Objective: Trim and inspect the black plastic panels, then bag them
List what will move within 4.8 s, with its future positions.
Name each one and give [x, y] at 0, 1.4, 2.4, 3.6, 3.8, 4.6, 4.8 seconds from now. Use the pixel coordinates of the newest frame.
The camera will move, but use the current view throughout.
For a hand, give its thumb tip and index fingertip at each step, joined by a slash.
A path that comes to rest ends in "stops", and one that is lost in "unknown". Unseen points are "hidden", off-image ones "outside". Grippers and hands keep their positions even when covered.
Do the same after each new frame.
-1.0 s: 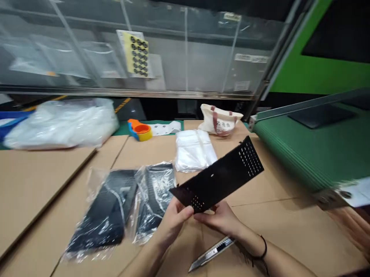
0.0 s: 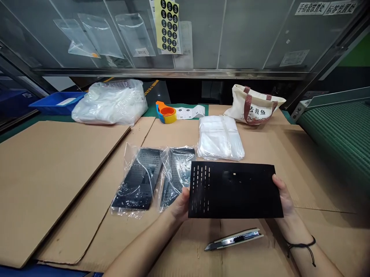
black perforated plastic panel: [234, 190] [224, 175] [232, 174] [261, 144] [266, 151] [251, 158] [257, 157]
left hand: [185, 189]/[209, 189] [191, 166]/[188, 158] [197, 179]/[189, 162] [200, 187]/[193, 168] [205, 184]/[208, 170] [210, 147]/[224, 136] [211, 147]/[215, 148]
right hand: [271, 174]/[256, 176] [262, 178]/[245, 175] [253, 185]/[282, 173] [265, 168]/[263, 164] [274, 164]/[270, 161] [268, 164]/[260, 161] [274, 163]/[266, 160]

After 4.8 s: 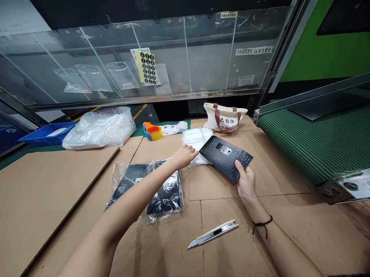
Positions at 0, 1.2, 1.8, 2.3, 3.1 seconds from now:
black perforated plastic panel: [225, 158] [224, 164] [222, 164] [221, 182] [224, 190]
clear plastic bag: [197, 142] [197, 145] [196, 146] [199, 147] [202, 158]
left hand: [191, 156]/[195, 156] [202, 153]/[199, 151] [192, 130]/[190, 130] [197, 143]/[190, 149] [200, 160]/[197, 161]
right hand: [237, 161]/[234, 160] [233, 176]/[230, 180] [228, 176]/[230, 187] [245, 179]/[240, 179] [237, 202]/[231, 197]

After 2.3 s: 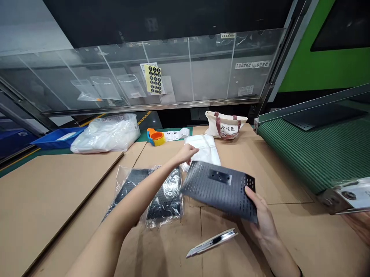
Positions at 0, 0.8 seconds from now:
black perforated plastic panel: [221, 189] [224, 197]
clear plastic bag: [199, 154] [203, 165]
left hand: [198, 149]/[191, 155] [201, 166]/[197, 168]
right hand: [244, 186]/[240, 185] [236, 209]/[230, 205]

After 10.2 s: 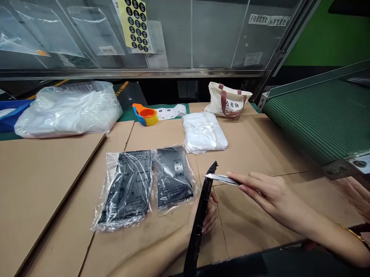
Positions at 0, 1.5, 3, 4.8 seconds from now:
black perforated plastic panel: [200, 219] [216, 218] [220, 168] [213, 168]
silver utility knife: [228, 180] [258, 171] [226, 211] [226, 211]
left hand: [205, 193]/[215, 202] [205, 187]/[212, 186] [199, 184]/[178, 163] unknown
right hand: [243, 187]/[226, 173] [260, 180]/[250, 166] [252, 161]/[236, 162] [246, 161]/[232, 162]

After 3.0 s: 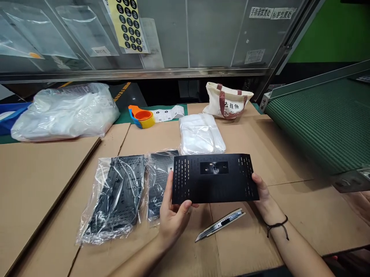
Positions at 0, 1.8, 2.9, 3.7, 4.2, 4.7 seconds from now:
black perforated plastic panel: [214, 178] [207, 177] [214, 176] [215, 176] [215, 175] [211, 174]
right hand: [250, 172]/[233, 170] [243, 171]/[228, 170] [235, 180]/[254, 159] [235, 175]/[248, 155] [235, 177]/[249, 156] [233, 177]/[246, 157]

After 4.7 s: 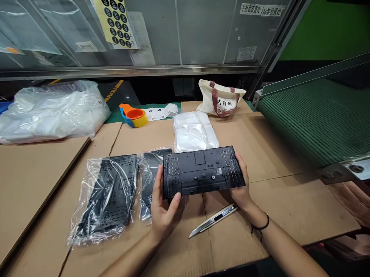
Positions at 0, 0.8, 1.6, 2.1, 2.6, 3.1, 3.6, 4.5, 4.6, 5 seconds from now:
black perforated plastic panel: [203, 172] [240, 140] [235, 143] [235, 143] [236, 144] [236, 144] [223, 152] [222, 153] [229, 148] [224, 187]
clear plastic bag: hidden [196, 135] [196, 135] [196, 135] [198, 134] [196, 134] [195, 134] [194, 134] [193, 134] [199, 142]
left hand: [178, 192]/[160, 169] [178, 156]/[184, 144] [205, 132]/[204, 126] [203, 134]/[202, 129] [188, 142]/[192, 144] [198, 142]/[192, 142] [198, 139]/[195, 139] [192, 124]/[190, 125] [193, 129]/[191, 129] [203, 141]/[203, 147]
right hand: [225, 174]/[237, 154] [249, 154]/[248, 154] [246, 155]/[241, 155] [247, 156]/[242, 156] [246, 157]/[242, 156] [245, 157]/[240, 157] [235, 170]/[234, 172] [234, 169]/[233, 173] [241, 167]/[238, 173] [252, 200]/[245, 196]

